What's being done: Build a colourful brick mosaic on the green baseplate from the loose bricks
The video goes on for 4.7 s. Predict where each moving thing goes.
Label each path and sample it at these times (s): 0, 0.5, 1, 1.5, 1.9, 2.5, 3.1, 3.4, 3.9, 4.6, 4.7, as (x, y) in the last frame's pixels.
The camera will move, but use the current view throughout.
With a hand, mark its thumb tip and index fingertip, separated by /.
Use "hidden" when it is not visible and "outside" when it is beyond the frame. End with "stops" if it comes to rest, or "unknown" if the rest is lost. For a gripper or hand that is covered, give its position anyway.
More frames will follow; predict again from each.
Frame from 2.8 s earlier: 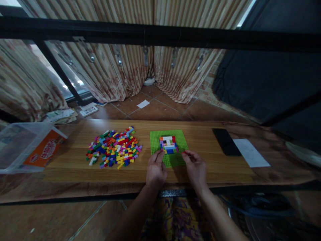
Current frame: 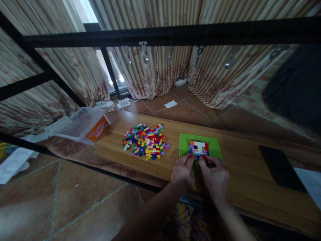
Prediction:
short red brick: (205, 158) (169, 157) (163, 155) stops
long red brick: hidden hidden hidden hidden hidden (167, 149) (174, 158) (172, 157) (162, 156) stops
long yellow brick: hidden hidden hidden hidden hidden hidden (166, 154) (153, 146) (151, 150) (199, 161) (202, 159)
left hand: (193, 169)/(197, 156) (144, 159)/(146, 151) (129, 147)/(130, 140) (151, 138)/(156, 135) (150, 135)/(152, 135) (163, 154)/(165, 148) (167, 158)/(168, 152) (156, 150)/(155, 144) (151, 154)/(151, 150) (192, 164)/(196, 158) (193, 163)/(197, 156)
right hand: (202, 158)/(205, 158) (170, 158)/(168, 156) (167, 155)/(165, 148) (168, 157)/(164, 154) (168, 157)/(163, 155) (165, 152)/(164, 148) (176, 159)/(173, 154) (175, 160)/(173, 155) (167, 155)/(164, 149) (203, 165)/(198, 160) (206, 163)/(201, 158)

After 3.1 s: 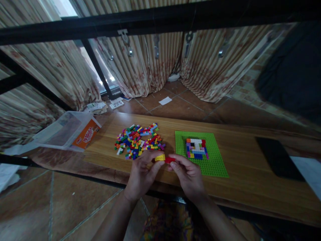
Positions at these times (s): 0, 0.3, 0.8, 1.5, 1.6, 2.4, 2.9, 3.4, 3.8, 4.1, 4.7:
long red brick: (170, 160) (168, 159) (159, 158) stops
long yellow brick: (160, 158) (146, 150) (145, 154) (196, 161) (199, 158) (201, 154) (198, 154) (200, 154) (201, 155) (200, 158) (200, 158)
left hand: (162, 162)/(163, 155) (150, 153)/(148, 147) (146, 158)/(145, 153) (189, 164)/(193, 157) (190, 163)/(194, 155) (193, 157)/(195, 152) (195, 161)/(199, 153) (192, 162)/(198, 154) (192, 163)/(198, 153) (189, 162)/(193, 149) (138, 158)/(134, 148)
right hand: (172, 162)/(168, 157) (171, 162)/(168, 157) (163, 157)/(159, 150) (201, 164)/(196, 159) (203, 162)/(198, 157) (206, 157)/(203, 152) (204, 152)/(206, 153) (203, 152)/(203, 154) (204, 152)/(203, 154) (211, 149)/(206, 156) (208, 157)/(212, 144)

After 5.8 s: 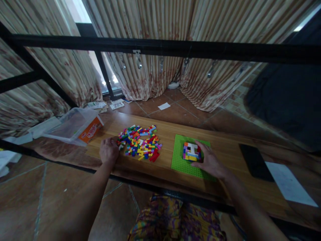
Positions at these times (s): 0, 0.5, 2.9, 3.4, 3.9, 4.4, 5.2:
small yellow brick: hidden hidden hidden hidden (151, 156) (204, 148) (199, 146)
right hand: (192, 162)/(195, 141) (161, 164)/(156, 157) (149, 182)/(144, 184) (140, 159)/(139, 161) (152, 159)/(149, 159) (205, 150)/(202, 151) (201, 147)/(201, 146)

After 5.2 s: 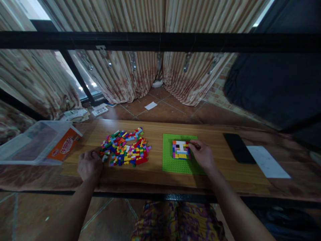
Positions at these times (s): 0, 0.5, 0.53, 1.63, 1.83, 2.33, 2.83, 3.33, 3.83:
right hand: (190, 144)/(189, 143) (185, 142)/(185, 141) (185, 142)/(185, 141) (188, 142)/(188, 142) (162, 145)/(161, 143) (141, 147)/(141, 145) (141, 149)/(140, 148) (141, 150)/(139, 152) (140, 149)/(139, 152)

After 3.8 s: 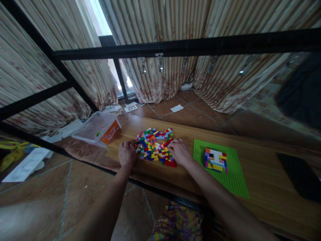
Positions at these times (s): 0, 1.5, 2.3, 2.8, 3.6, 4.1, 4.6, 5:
small yellow-orange brick: hidden (223, 150) (209, 148) stops
right hand: (169, 148)/(168, 151) (225, 152)/(222, 153) (212, 150)/(211, 152) (209, 152)/(208, 149) (233, 177)/(228, 173) (207, 184)/(202, 179) (207, 185)/(204, 180) (194, 180)/(191, 177)

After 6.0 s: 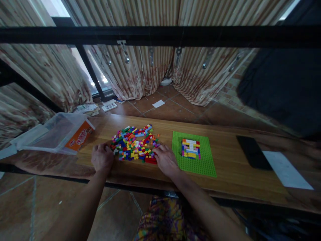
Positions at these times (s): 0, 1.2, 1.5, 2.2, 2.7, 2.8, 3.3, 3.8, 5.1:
small red brick: hidden (197, 143) (197, 143) (197, 143) (198, 143) (197, 143) (195, 147) (195, 147) (193, 149)
right hand: (157, 155)/(152, 153) (196, 147)/(196, 146) (194, 146)/(194, 146) (195, 144)/(196, 144) (196, 144)/(197, 143) (196, 144)/(197, 144) (197, 145)/(197, 145) (196, 145)/(197, 149) (157, 155)/(154, 156)

